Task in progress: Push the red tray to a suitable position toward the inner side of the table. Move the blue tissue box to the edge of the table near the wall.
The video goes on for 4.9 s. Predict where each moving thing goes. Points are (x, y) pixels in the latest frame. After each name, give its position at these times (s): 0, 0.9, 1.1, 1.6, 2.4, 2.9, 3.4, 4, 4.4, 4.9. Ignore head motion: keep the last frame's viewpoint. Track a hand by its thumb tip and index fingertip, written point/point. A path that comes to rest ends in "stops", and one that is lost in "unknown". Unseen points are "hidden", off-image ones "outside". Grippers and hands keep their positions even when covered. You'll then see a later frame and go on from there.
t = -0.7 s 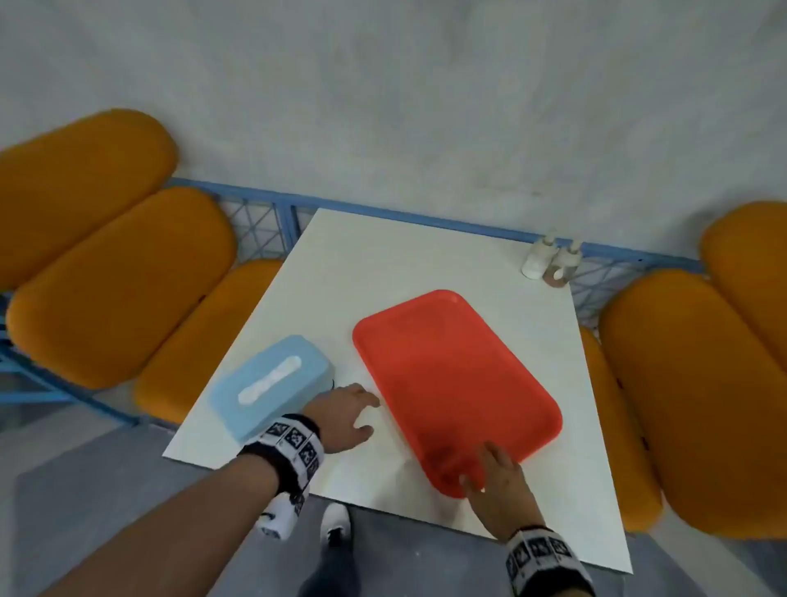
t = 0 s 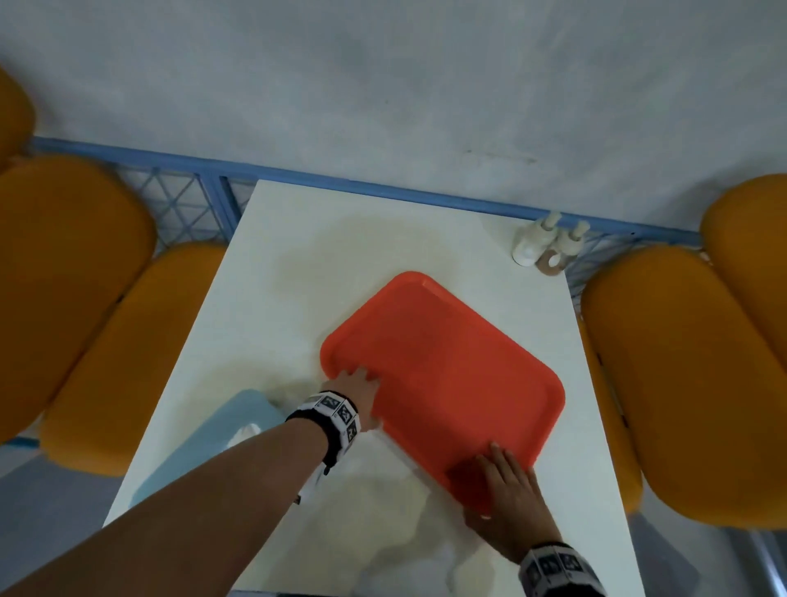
red plastic tray: (443, 385) (421, 312) (419, 290) (422, 249) (426, 251) (428, 259) (438, 255) stops
light blue tissue box: (221, 450) (221, 450) (221, 450) (221, 450) (221, 450) (221, 450) (221, 450) (245, 451) (240, 449) (255, 337)
left hand: (382, 422)/(376, 383) (392, 367)/(378, 337) (391, 340)/(378, 315) (391, 291)/(380, 272) (376, 293)/(375, 293) (380, 300)/(378, 292) (334, 289)/(335, 279) (207, 514)/(199, 410) (201, 545)/(200, 432) (222, 391)/(220, 316)
right hand: (467, 523)/(479, 465) (479, 375)/(478, 347) (474, 346)/(476, 320) (473, 296)/(474, 279) (483, 305)/(473, 294) (481, 313)/(473, 302) (468, 336)/(460, 324) (257, 482)/(278, 390) (219, 508)/(254, 408) (247, 366)/(273, 300)

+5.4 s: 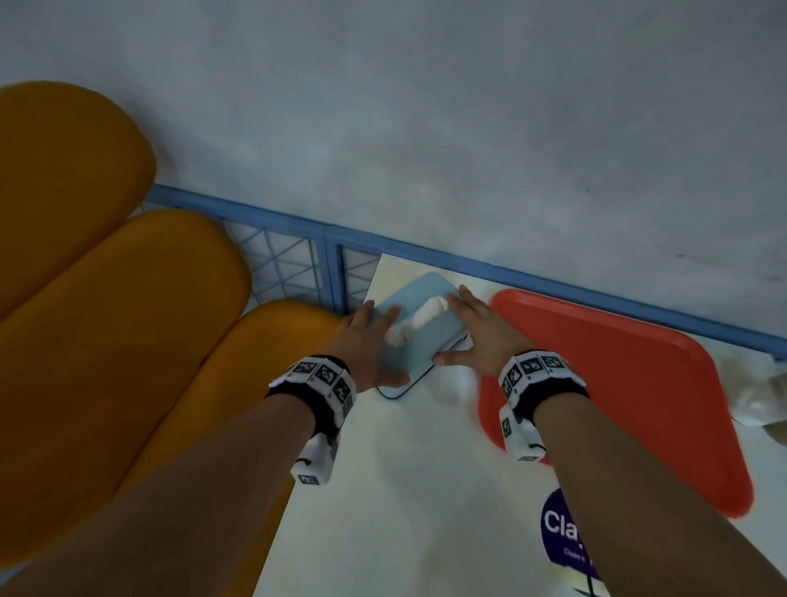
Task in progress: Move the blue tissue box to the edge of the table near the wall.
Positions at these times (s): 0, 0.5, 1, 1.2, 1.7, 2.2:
light blue tissue box: (417, 327) (425, 290) (423, 302) (428, 302) (445, 274) (444, 270)
left hand: (407, 378)/(395, 304) (414, 330)/(412, 307) (396, 325)/(380, 266) (400, 322)/(379, 269) (420, 288)/(398, 242) (417, 286)/(401, 248)
right hand: (437, 360)/(453, 292) (454, 313)/(458, 265) (439, 345)/(469, 300) (455, 336)/(471, 304) (476, 298)/(487, 272) (474, 294)/(487, 269)

